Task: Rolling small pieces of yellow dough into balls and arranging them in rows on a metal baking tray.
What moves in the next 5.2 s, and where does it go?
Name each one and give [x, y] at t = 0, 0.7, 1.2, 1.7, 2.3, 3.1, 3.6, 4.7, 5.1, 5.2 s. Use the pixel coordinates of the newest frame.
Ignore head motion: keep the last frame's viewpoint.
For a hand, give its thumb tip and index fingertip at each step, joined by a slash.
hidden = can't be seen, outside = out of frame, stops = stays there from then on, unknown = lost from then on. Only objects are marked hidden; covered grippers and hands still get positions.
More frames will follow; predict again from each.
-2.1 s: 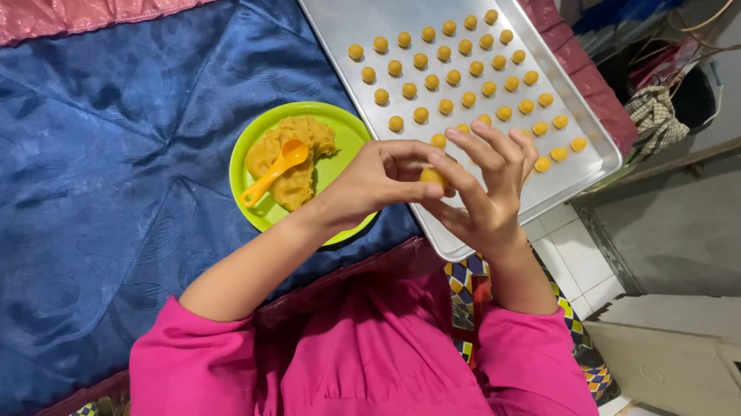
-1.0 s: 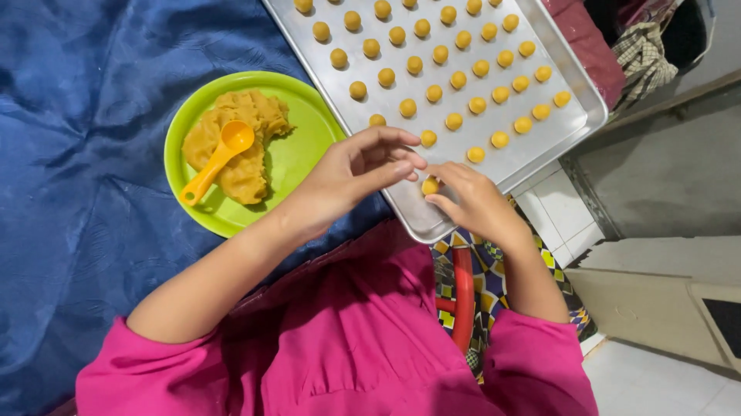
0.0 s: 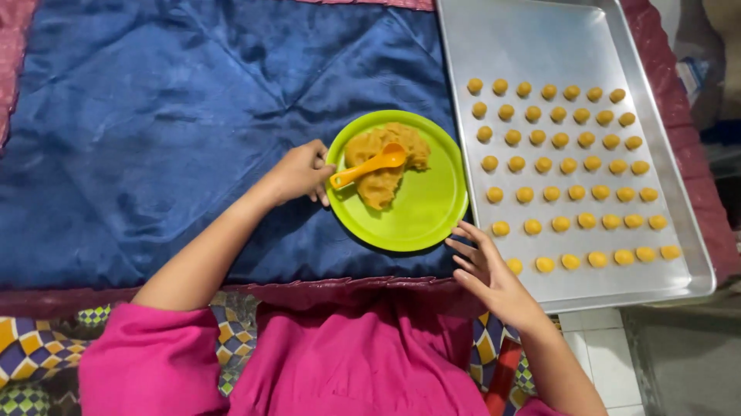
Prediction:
green plastic plate: [397, 180] [233, 180] [137, 183] [137, 183] [137, 183] [137, 183] [137, 183] [137, 183] hidden hidden
lump of yellow dough: [384, 162] [215, 162] [119, 160] [119, 160] [119, 160] [119, 160] [119, 160] [119, 160] hidden hidden
orange measuring spoon: [369, 166] [191, 174] [87, 164] [87, 164] [87, 164] [87, 164] [87, 164] hidden hidden hidden
metal baking tray: [564, 139] [564, 139] [564, 139] [566, 141] [552, 140] [435, 151] [425, 147] [393, 167] [377, 165] [377, 165]
left hand: [333, 169]/[328, 165] [144, 192]/[143, 183] [211, 114]/[209, 97] [465, 96]/[452, 104] [457, 129]/[452, 121] [403, 240]/[390, 237] [304, 246]/[315, 257] [280, 281]/[294, 289] [336, 231]/[362, 238] [403, 154]/[420, 157]
right hand: [454, 272]/[459, 221] [385, 269]/[379, 217] [475, 237]/[450, 224] [500, 270]/[472, 247] [523, 287]/[498, 265] [590, 301]/[574, 283] [604, 289]/[593, 268] [587, 282]/[561, 316] [721, 264]/[644, 235] [729, 180]/[655, 154]

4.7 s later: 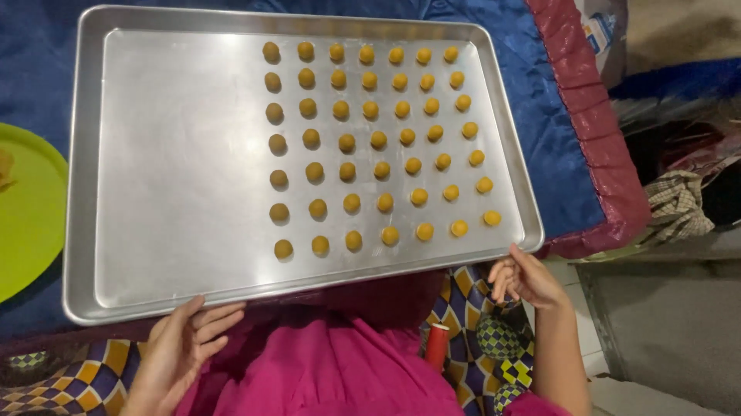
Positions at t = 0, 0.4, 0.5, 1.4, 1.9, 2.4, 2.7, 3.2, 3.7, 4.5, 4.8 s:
metal baking tray: [303, 156] [286, 156] stops
left hand: [193, 302]/[213, 305] [226, 247]/[265, 246] [279, 153]/[310, 150] [450, 34]/[458, 41] [457, 33]/[456, 37] [454, 40]/[450, 41] [450, 43]/[440, 45] [448, 56]/[442, 83] [450, 86]/[434, 99] [472, 87]/[455, 97] [469, 93]/[451, 99]
right hand: [515, 245]/[494, 281] [617, 221]/[552, 198] [624, 133]/[559, 110] [488, 31]/[450, 39] [491, 34]/[455, 42] [490, 38]/[456, 44] [526, 40]/[493, 35] [494, 77]/[470, 76] [477, 87]/[463, 83] [482, 93]/[467, 92] [485, 92]/[472, 85]

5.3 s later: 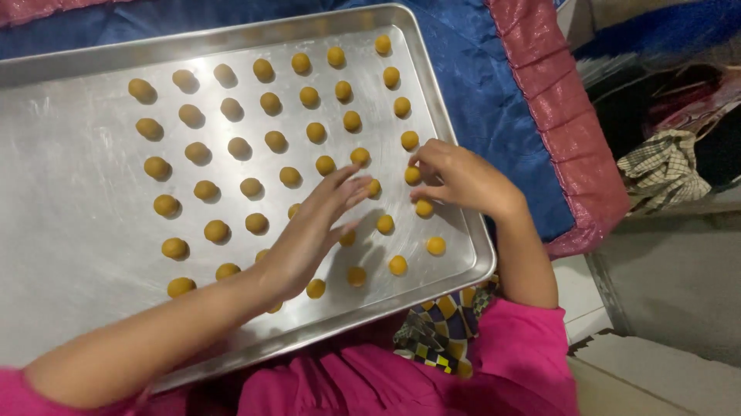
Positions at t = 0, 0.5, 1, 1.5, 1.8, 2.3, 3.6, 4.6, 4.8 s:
left hand: [344, 180]/[359, 167] [269, 248]/[299, 227] [290, 260]/[321, 250] [293, 265]/[326, 259] [297, 266]/[326, 263] [297, 269]/[328, 264] [306, 273]/[333, 266] stops
right hand: [417, 196]/[414, 166] [416, 181]/[420, 168] [429, 146]/[406, 132] [423, 110]/[399, 104] [418, 91]/[399, 77] [421, 94]/[393, 53] [446, 248]/[438, 229] [447, 213]/[425, 198] [448, 214]/[428, 200]

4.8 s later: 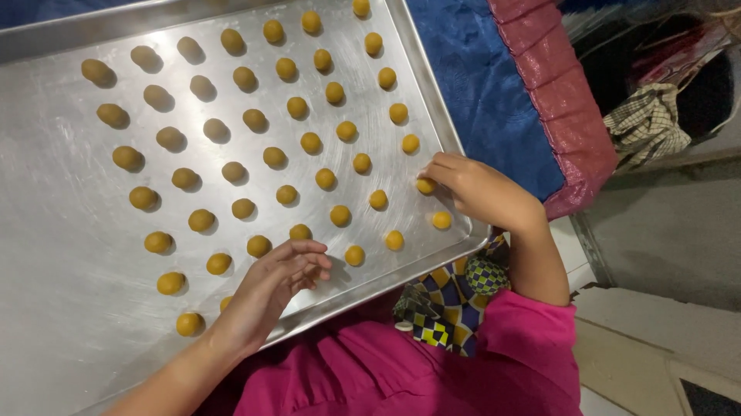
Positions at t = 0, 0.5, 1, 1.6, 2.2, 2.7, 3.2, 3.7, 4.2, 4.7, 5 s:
left hand: [301, 259]/[326, 250] [301, 262]/[325, 253] [302, 262]/[326, 255] [304, 264]/[329, 257] [304, 264]/[328, 256] [303, 265]/[328, 256] [305, 268]/[330, 258] [305, 271]/[332, 260] [306, 273]/[331, 262] stops
right hand: [443, 191]/[423, 177] [442, 141]/[414, 124] [425, 154]/[404, 142] [423, 131]/[395, 111] [439, 190]/[423, 181] [428, 161]/[405, 143] [439, 124]/[405, 104] [426, 99]/[392, 79] [417, 97]/[383, 79] [411, 70]/[382, 65] [414, 154]/[397, 144]

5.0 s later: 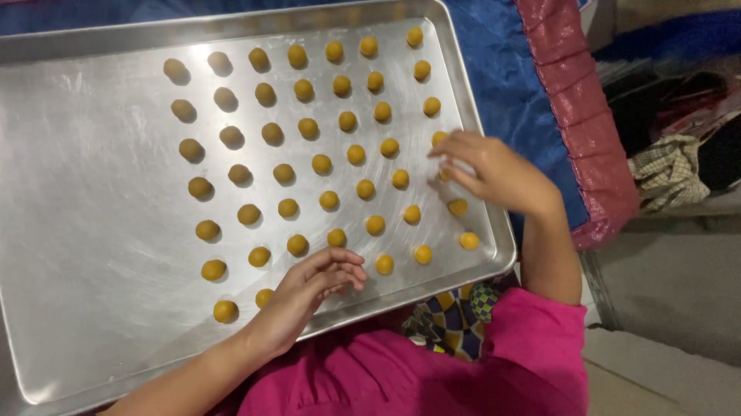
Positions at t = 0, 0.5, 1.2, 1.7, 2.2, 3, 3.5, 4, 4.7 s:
yellow dough ball: [423, 254] [427, 242] [436, 243] [433, 243] [443, 245] stops
yellow dough ball: [411, 214] [411, 214] [411, 214] [424, 206] [434, 206] stops
yellow dough ball: [401, 179] [401, 179] [401, 179] [401, 179] [401, 179] [401, 179] [413, 173] [424, 168] [418, 167]
left hand: [340, 272]/[364, 262] [365, 289]/[379, 279] [422, 198]/[404, 191] [427, 219]/[410, 199] [435, 222]/[420, 200] [388, 138]/[381, 123] [403, 127]/[388, 122] [412, 124]/[398, 121] [377, 106]/[385, 88]
right hand: [450, 169]/[435, 158] [423, 261]/[431, 230] [476, 223]/[451, 183] [449, 222]/[431, 191] [466, 223]/[443, 193] [464, 114]/[428, 95] [439, 121]/[413, 116] [442, 120]/[419, 114] [406, 178]/[418, 150]

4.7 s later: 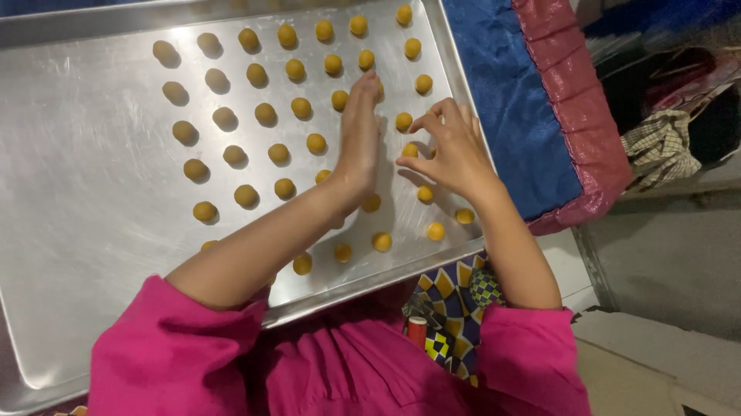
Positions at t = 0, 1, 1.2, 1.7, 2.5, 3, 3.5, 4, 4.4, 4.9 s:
yellow dough ball: [379, 91] [378, 88] [400, 79] [401, 92] [401, 85] [396, 88] [402, 89] [403, 80] stops
yellow dough ball: [366, 60] hidden hidden [399, 58] [395, 54] [390, 56] [390, 50] [390, 44] stops
yellow dough ball: [359, 25] [359, 25] [359, 25] [359, 25] [359, 25] [359, 25] [359, 25] [373, 16] [370, 22] [386, 25]
left hand: [369, 87]/[378, 70] [372, 66]/[380, 60] [373, 61]/[385, 60] [396, 57]/[402, 52] [354, 41]/[387, 11] [369, 72]/[388, 57] [384, 67]/[397, 59] [371, 27]/[380, 14] [370, 25]/[372, 23] [388, 24]/[389, 20]
right hand: [403, 162]/[413, 133] [380, 99]/[386, 80] [396, 90]/[407, 80] [395, 102]/[405, 91] [399, 99]/[402, 74] [424, 85]/[422, 74] [400, 98]/[407, 84] [399, 88]/[400, 59] [408, 88]/[407, 70] [412, 84]/[412, 64]

